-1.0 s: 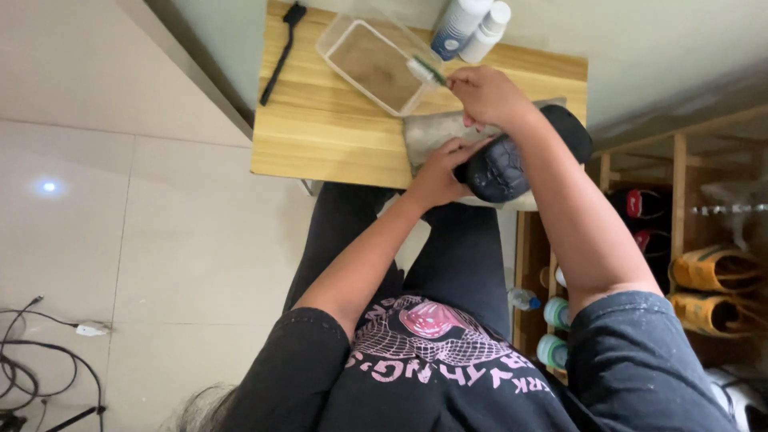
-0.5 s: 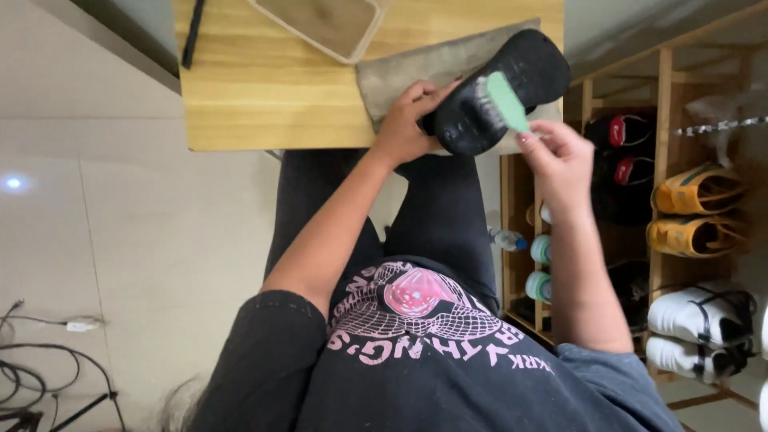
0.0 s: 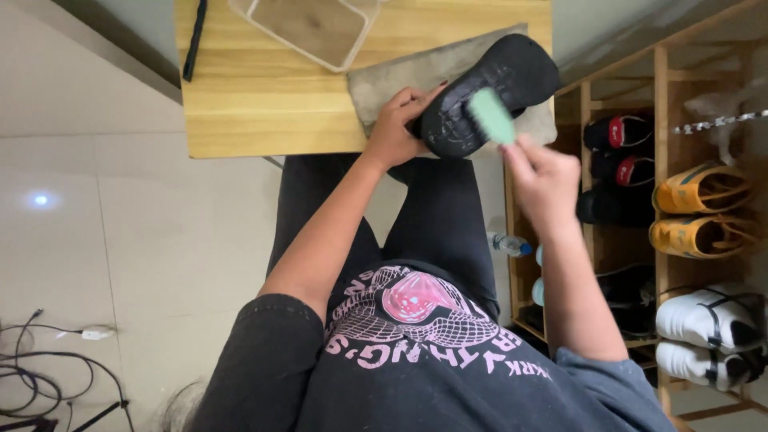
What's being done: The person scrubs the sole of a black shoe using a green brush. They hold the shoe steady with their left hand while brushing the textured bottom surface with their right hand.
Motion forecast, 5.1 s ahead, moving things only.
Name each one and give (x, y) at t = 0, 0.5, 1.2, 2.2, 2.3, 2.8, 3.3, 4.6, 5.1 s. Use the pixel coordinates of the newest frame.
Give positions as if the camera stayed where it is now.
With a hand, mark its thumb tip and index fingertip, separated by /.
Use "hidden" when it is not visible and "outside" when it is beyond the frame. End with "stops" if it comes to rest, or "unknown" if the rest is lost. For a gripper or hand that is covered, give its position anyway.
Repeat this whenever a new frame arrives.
green scrub brush: (493, 119) (513, 114) (481, 129) (468, 122) (496, 103) (518, 95) (496, 106) (519, 83) (510, 87)
right hand: (505, 148)/(508, 149) (520, 145)/(517, 153) (490, 158)/(496, 150) (482, 145)/(489, 134) (505, 133)/(512, 122) (522, 124)/(532, 119) (509, 132)/(512, 132) (524, 109)/(526, 114) (518, 117)/(517, 128)

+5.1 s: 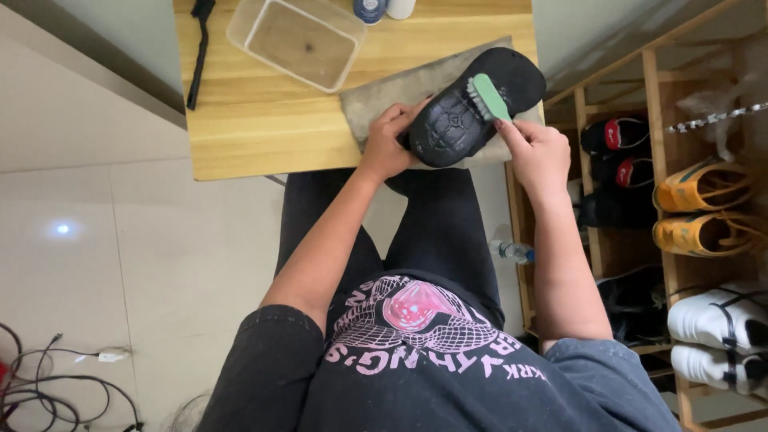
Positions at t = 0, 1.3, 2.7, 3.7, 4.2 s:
green scrub brush: (491, 100) (460, 104) (422, 141) (479, 125) (486, 118)
left hand: (431, 145)/(427, 96) (430, 143)/(426, 101) (432, 147)/(426, 123) (432, 141)/(428, 103) (433, 142)/(431, 114)
right hand: (501, 127)/(501, 138) (474, 122)/(482, 130) (437, 163)/(456, 161) (487, 152)/(497, 169) (493, 144)/(493, 157)

